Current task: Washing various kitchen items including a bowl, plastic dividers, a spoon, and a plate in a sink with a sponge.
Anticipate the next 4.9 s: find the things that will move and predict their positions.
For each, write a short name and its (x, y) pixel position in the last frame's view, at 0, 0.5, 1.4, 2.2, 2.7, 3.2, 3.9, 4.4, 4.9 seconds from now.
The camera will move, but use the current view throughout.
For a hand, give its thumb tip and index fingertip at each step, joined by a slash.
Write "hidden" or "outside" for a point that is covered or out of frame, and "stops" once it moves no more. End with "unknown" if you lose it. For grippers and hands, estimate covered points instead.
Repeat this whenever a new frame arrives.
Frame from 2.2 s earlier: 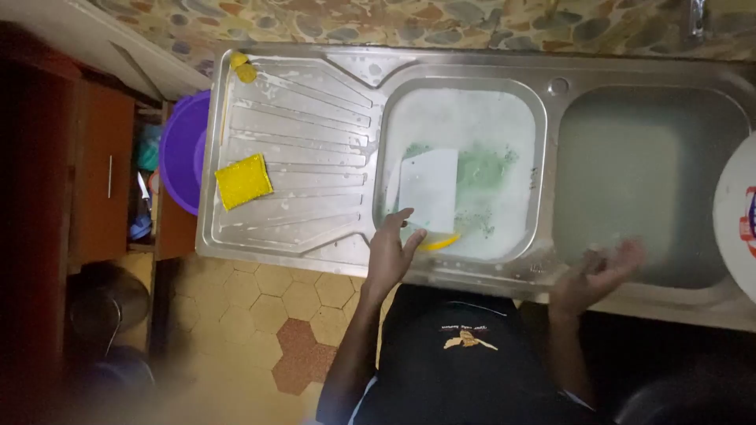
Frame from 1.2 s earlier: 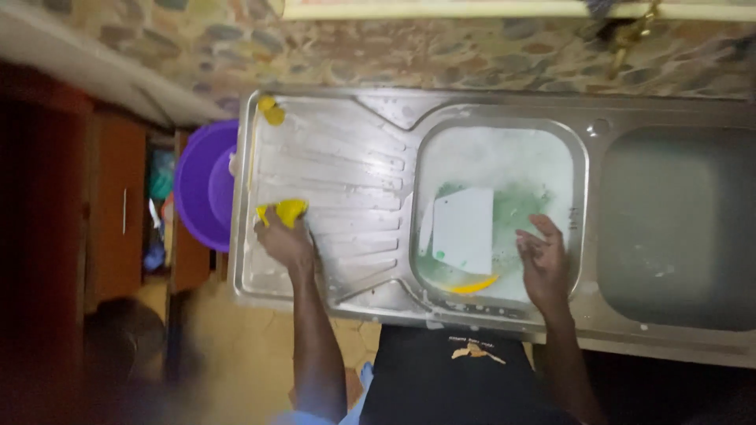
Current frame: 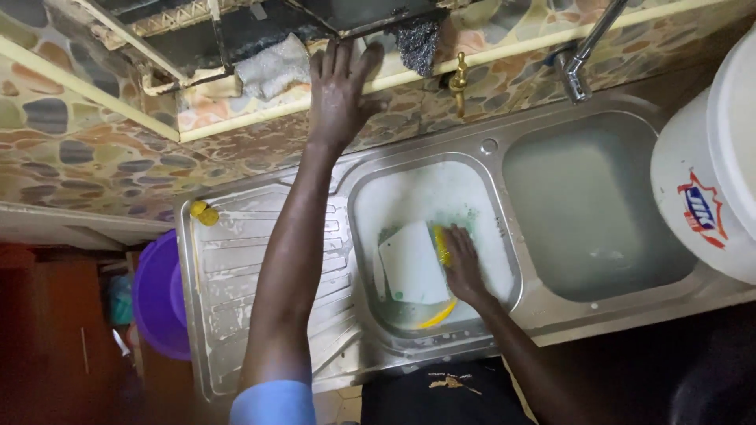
yellow sponge: (443, 246) (448, 241) (446, 236) (396, 264) (345, 293) (344, 305) (386, 263) (414, 234) (446, 237)
cream bar of soap: (346, 61) (360, 144) (424, 234) (318, 258) (258, 272) stops
white plastic divider: (412, 263) (412, 263) (412, 263) (412, 263) (403, 252) (405, 268) (451, 248) (450, 244) (433, 258)
left hand: (391, 104)/(377, 42) (363, 148)/(367, 130) (413, 210)/(408, 204) (300, 246)/(270, 244) (349, 288)/(350, 292) (344, 302)/(346, 307) (433, 278)/(431, 271) (417, 246)/(407, 217) (458, 243)/(440, 218)
right hand: (446, 262)/(443, 227) (437, 246)/(446, 245) (450, 238)/(430, 226) (417, 243)/(408, 242) (375, 257)/(414, 232) (374, 259)/(419, 242) (458, 220)/(433, 225) (466, 214)/(430, 214) (438, 284)/(447, 205)

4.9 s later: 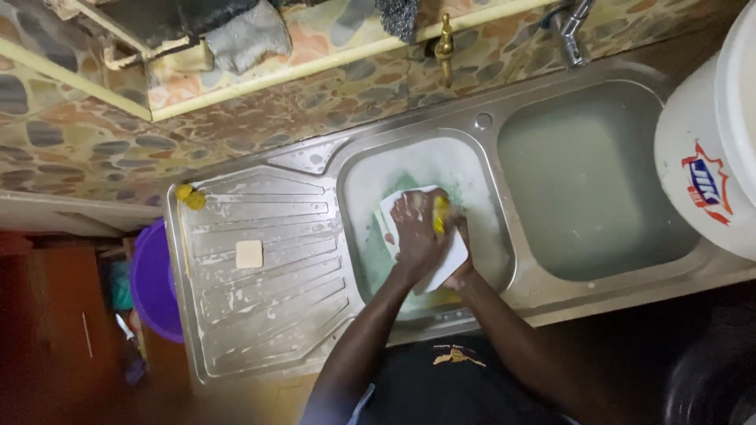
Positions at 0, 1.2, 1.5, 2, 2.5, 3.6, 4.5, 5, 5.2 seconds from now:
yellow sponge: (438, 215) (427, 212) (428, 224) (422, 208) (399, 183) (398, 212) (381, 231) (428, 236) (410, 214)
white plastic divider: (425, 237) (445, 204) (444, 198) (434, 203) (430, 230) (432, 216) (425, 208) (421, 204) (425, 236)
left hand: (452, 222)/(434, 196) (456, 221)/(447, 183) (454, 233)/(444, 193) (451, 217)/(441, 180) (412, 167)/(410, 173) (410, 205)/(392, 203) (396, 230)/(388, 226) (450, 238)/(424, 220) (425, 216)/(400, 193)
right hand: (429, 263)/(440, 182) (440, 230)/(468, 192) (477, 181)/(440, 187) (455, 211)/(452, 188) (443, 206)/(417, 210) (456, 204)/(437, 199) (393, 230)/(430, 215) (410, 202)/(405, 191) (417, 222)/(398, 204)

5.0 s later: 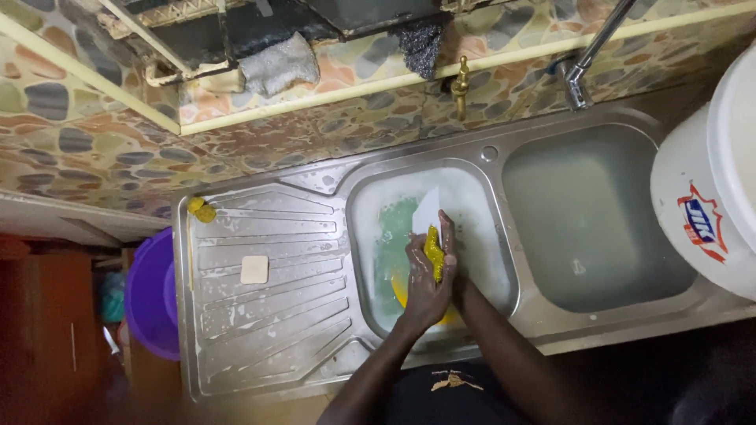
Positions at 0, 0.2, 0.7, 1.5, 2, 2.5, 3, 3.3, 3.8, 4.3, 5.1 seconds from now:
yellow sponge: (433, 253) (417, 230) (444, 254) (458, 230) (404, 231) (429, 222) (404, 206) (407, 256) (368, 215) (400, 221) (310, 261)
white plastic divider: (426, 222) (430, 253) (441, 219) (421, 236) (431, 244) (421, 276) (426, 262) (420, 234) (418, 246) (432, 272) (447, 243)
left hand: (456, 255)/(429, 237) (431, 233)/(408, 209) (462, 268)/(459, 228) (478, 244)/(467, 202) (434, 240)/(415, 202) (436, 212)/(438, 213) (386, 198)/(406, 217) (381, 219)/(405, 236) (372, 196)/(386, 207) (403, 202)/(404, 224) (383, 234)/(379, 229)
right hand: (416, 220)/(410, 209) (422, 239)/(403, 221) (480, 221)/(435, 195) (449, 208)/(415, 209) (448, 207)/(416, 215) (438, 260)/(433, 262) (430, 230)/(433, 265) (429, 220)/(429, 251) (439, 246)/(444, 259) (434, 243)/(442, 262) (472, 226)/(475, 240)

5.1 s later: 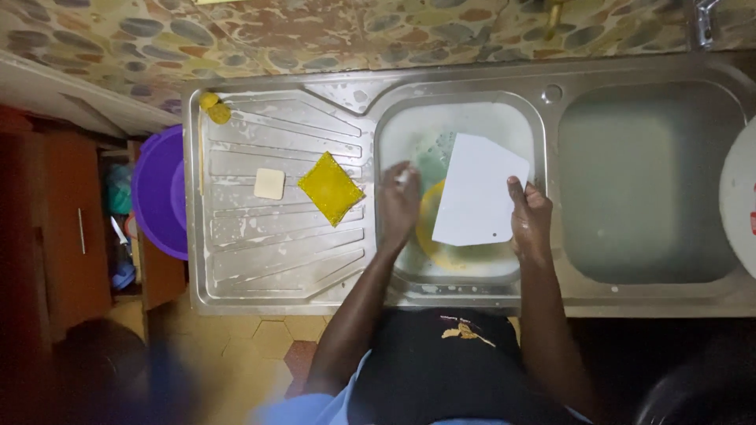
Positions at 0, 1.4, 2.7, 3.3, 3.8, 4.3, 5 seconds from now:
yellow sponge: (331, 188) (331, 188) (349, 173) (475, 209) (472, 218) (482, 207) (482, 150)
white plastic divider: (480, 192) (452, 178) (475, 180) (449, 189) (438, 198) (470, 181) (459, 214)
left hand: (414, 172)/(408, 165) (423, 184)/(424, 173) (356, 183)/(356, 169) (479, 173)/(469, 179) (475, 200)/(468, 192) (502, 215)/(507, 175) (497, 138)/(483, 141)
right hand: (514, 179)/(511, 195) (455, 201)/(510, 151) (550, 174)/(479, 131) (495, 169)/(462, 180) (448, 257)/(482, 187) (482, 229)/(513, 176) (499, 174)/(459, 168)

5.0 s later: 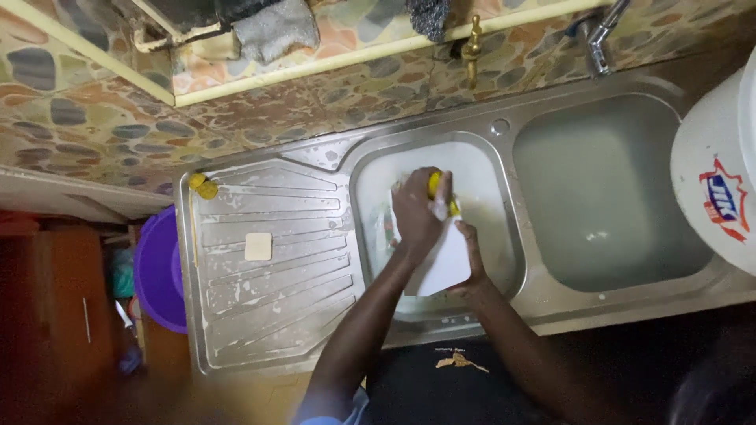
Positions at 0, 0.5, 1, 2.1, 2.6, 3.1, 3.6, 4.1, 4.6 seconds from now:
yellow sponge: (439, 190) (429, 206) (459, 239) (468, 239) (420, 187) (472, 240) (462, 220) (429, 194) (470, 248)
white plastic divider: (436, 249) (450, 221) (457, 206) (439, 207) (445, 250) (460, 209) (452, 212) (446, 233) (456, 218)
left hand: (453, 176)/(444, 180) (435, 200)/(419, 167) (481, 246)/(466, 201) (488, 249)/(454, 203) (426, 171)/(425, 175) (491, 250)/(482, 207) (484, 235)/(472, 191) (446, 205)/(426, 165) (505, 284)/(484, 216)
right hand: (465, 207)/(428, 207) (474, 213)/(436, 212) (482, 244)/(489, 201) (468, 206)/(455, 190) (485, 209)/(461, 196) (496, 200)/(467, 192) (498, 198)/(465, 193) (505, 213)/(480, 195) (512, 226)/(467, 208)

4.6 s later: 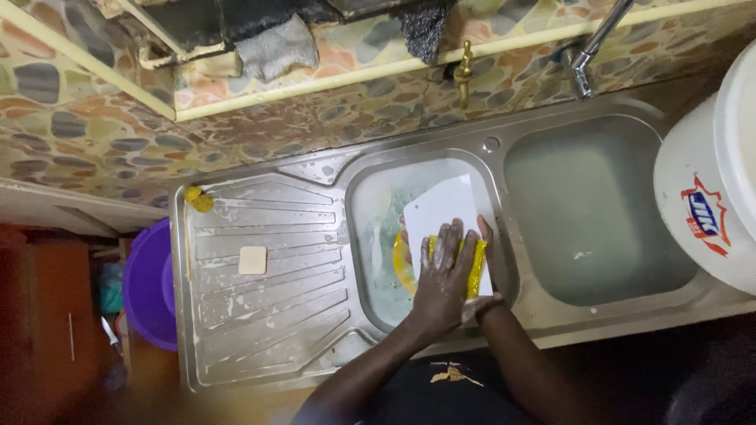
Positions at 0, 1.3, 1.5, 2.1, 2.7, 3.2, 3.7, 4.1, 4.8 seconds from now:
yellow sponge: (461, 261) (420, 268) (413, 235) (447, 210) (422, 191) (448, 212) (457, 222) (436, 202) (456, 235)
white plastic divider: (448, 233) (476, 227) (462, 229) (437, 248) (439, 250) (457, 223) (449, 224) (450, 241) (447, 229)
left hand: (496, 298)/(475, 230) (421, 257)/(407, 241) (417, 233)/(408, 208) (476, 217)/(456, 179) (436, 185)/(415, 178) (469, 225)/(455, 184) (476, 236)/(460, 197) (458, 212)/(449, 173) (450, 235)/(443, 201)
right hand: (502, 241)/(459, 222) (509, 196)/(462, 192) (486, 201)/(455, 201) (466, 212)/(437, 214) (502, 237)/(471, 234) (461, 202)/(433, 199) (457, 208)/(433, 205) (462, 223)/(438, 219) (501, 263)/(478, 256)

